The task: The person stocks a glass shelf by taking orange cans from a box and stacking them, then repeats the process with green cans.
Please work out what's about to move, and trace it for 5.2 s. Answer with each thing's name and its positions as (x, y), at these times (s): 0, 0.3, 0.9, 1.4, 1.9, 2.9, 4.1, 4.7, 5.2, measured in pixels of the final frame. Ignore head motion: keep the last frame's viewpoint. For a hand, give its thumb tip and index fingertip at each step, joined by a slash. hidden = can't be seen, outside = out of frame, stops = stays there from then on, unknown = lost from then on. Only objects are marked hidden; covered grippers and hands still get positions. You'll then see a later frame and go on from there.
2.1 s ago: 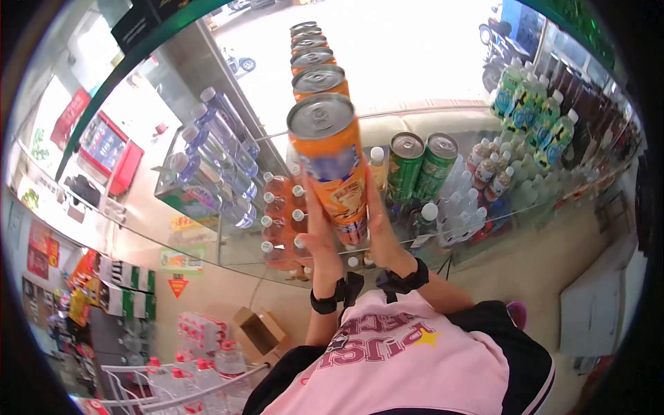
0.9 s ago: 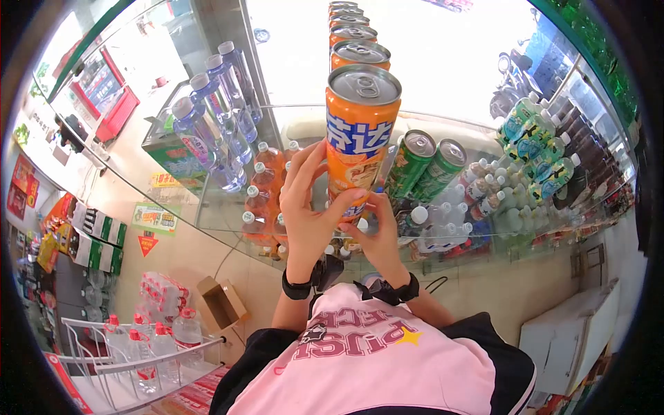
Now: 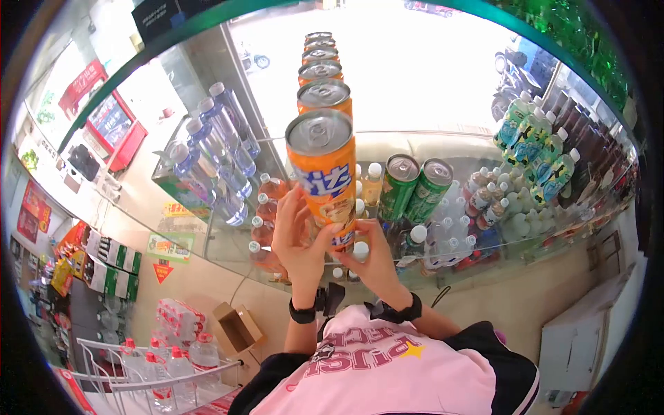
orange Fanta can: (324, 166) (310, 176) stops
green Sprite can: (397, 188) (397, 188) (394, 185) (407, 209) (425, 216) (421, 221) (429, 214) (414, 176) (383, 135)
green Sprite can: (430, 191) (430, 191) (445, 188) (499, 161) (478, 140) (453, 148) (452, 151) (434, 112) (386, 79)
left hand: (339, 223)/(298, 188) (384, 276)/(368, 250) (412, 201)/(375, 179) (424, 227)/(388, 211) (442, 215)/(416, 206) (430, 230)/(409, 213) (429, 230)/(411, 212) (424, 204)/(396, 172) (401, 157)/(371, 144)
right hand: (338, 253)/(353, 224) (437, 226)/(453, 193) (438, 197)/(445, 181) (511, 155)/(496, 153) (468, 162)/(463, 130) (444, 199)/(443, 151) (433, 214)/(438, 174) (417, 180)/(423, 149) (382, 137)/(386, 113)

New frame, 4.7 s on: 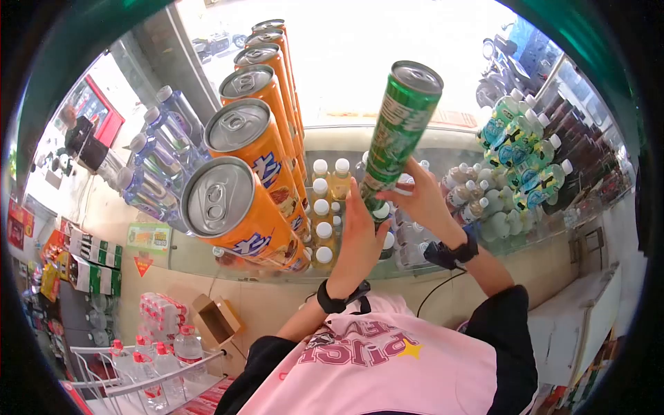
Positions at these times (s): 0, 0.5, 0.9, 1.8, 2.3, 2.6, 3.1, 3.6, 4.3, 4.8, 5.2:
green Sprite can: (378, 189) (346, 136) (341, 118) stops
green Sprite can: (403, 119) (350, 73) (343, 63) (342, 55) stops
left hand: (388, 218)/(356, 183) (366, 161)/(334, 145) (357, 154)/(331, 137) (357, 145)/(338, 131) (365, 149)/(353, 132) (410, 167)/(403, 139) (459, 259)/(455, 240) (400, 371)/(397, 374) (434, 381)/(437, 377) (391, 370)/(392, 369) (337, 374)/(336, 375)
right hand: (378, 195)/(388, 159) (344, 140)/(350, 111) (337, 120)/(349, 97) (337, 115)/(353, 96) (357, 148)/(382, 101) (410, 201)/(405, 166) (478, 266)/(470, 257) (417, 316)/(413, 314) (409, 371)/(406, 368) (368, 356)/(369, 354) (340, 360)/(337, 356)

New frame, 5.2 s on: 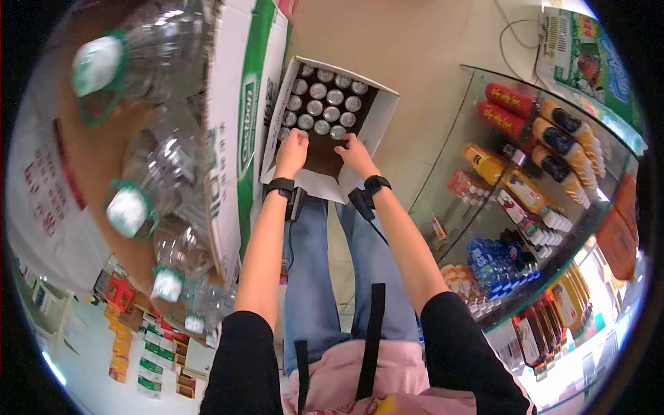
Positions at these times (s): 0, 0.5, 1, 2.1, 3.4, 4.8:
green Sprite can: hidden (338, 129) (346, 147) outside outside hidden
left hand: (305, 139)/(302, 136) (320, 133)/(319, 117) (326, 147)/(316, 134) unknown
right hand: (335, 149)/(342, 141) (337, 133)/(338, 125) (346, 165)/(356, 145) outside outside unknown

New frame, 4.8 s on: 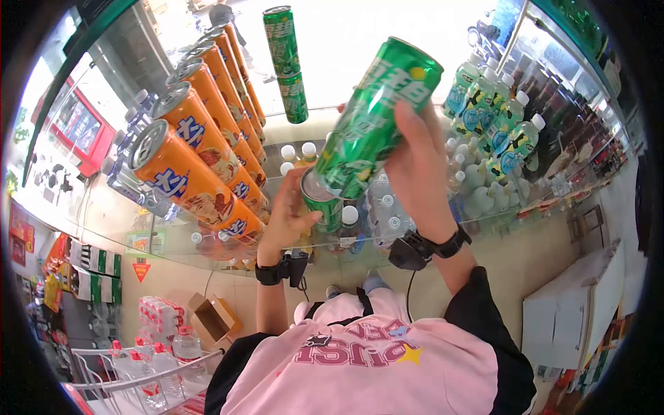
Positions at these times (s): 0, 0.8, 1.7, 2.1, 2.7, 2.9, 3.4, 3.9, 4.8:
green Sprite can: (323, 205) (322, 206) (319, 210) (315, 213) (311, 210) (312, 212) (313, 207) (306, 164) (292, 125)
green Sprite can: (376, 121) (312, 134) (298, 134) (292, 138) (288, 134) (291, 138) (302, 126) (293, 92) (319, 84)
left hand: (324, 215)/(307, 167) (338, 221)/(308, 176) (345, 220)/(294, 183) (323, 219)/(301, 180) (316, 220)/(289, 175) (319, 221)/(293, 185) (327, 214)/(296, 188) (315, 178)/(297, 161) (302, 138)/(279, 118)
right hand: (395, 106)/(386, 78) (311, 156)/(315, 96) (300, 173)/(307, 100) (297, 171)/(298, 99) (299, 164)/(292, 103) (307, 162)/(294, 114) (310, 208)/(307, 165) (300, 170)/(305, 132) (342, 84)/(313, 98)

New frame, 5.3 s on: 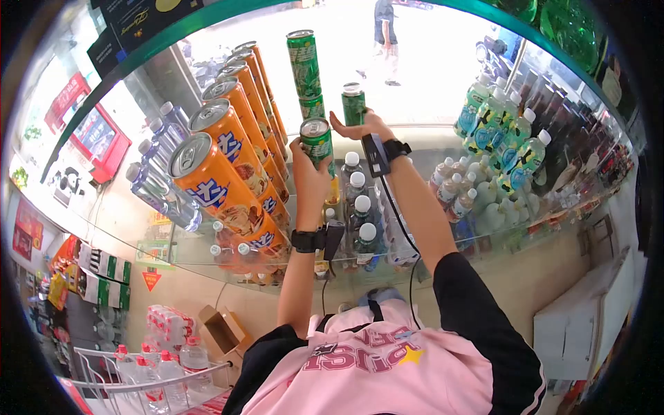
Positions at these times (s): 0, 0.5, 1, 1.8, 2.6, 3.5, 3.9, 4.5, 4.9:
green Sprite can: (354, 106) (360, 97) (316, 82) (307, 89) (306, 90) (305, 81) (304, 77) stops
left hand: (328, 156)/(305, 138) (325, 158)/(305, 142) (328, 155)/(305, 141) (330, 156)/(305, 141) (331, 170)/(309, 152) (327, 154)/(308, 140) (325, 149)/(300, 128) (324, 148)/(303, 128) (318, 148)/(301, 128)
right hand: (361, 106)/(337, 120) (363, 90)/(357, 90) (298, 93)/(314, 61) (298, 118)/(307, 83) (308, 119)/(312, 98) (306, 126)/(322, 90) (304, 119)/(324, 98) (304, 136)/(335, 100) (309, 151)/(320, 114)

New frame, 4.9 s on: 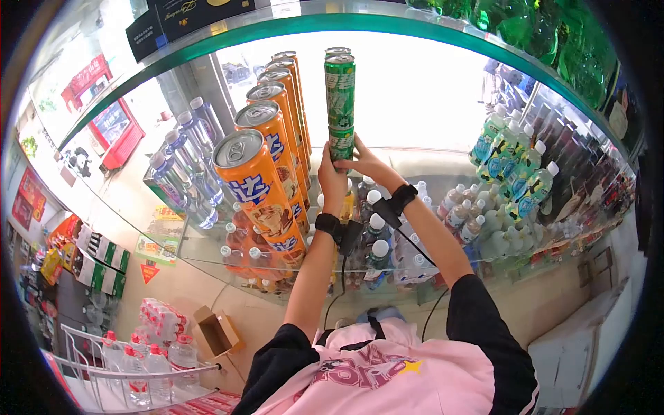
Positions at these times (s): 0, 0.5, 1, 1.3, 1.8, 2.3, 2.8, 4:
green Sprite can: hidden hidden hidden hidden (342, 394) (342, 394) (342, 394) outside
green Sprite can: hidden hidden hidden hidden hidden hidden (327, 395) (313, 408)
left hand: (342, 163)/(328, 141) (354, 159)/(311, 146) (379, 272)/(366, 251) (349, 375)/(346, 375) (433, 402)/(434, 404) (386, 412)/(386, 411) (349, 387)/(344, 393) outside
right hand: (335, 164)/(347, 130) (381, 261)/(360, 220) (446, 291)/(421, 281) (416, 309)/(408, 315) (435, 307)/(433, 301) (358, 375)/(354, 375) (332, 391)/(327, 394) (318, 408)/(298, 392)

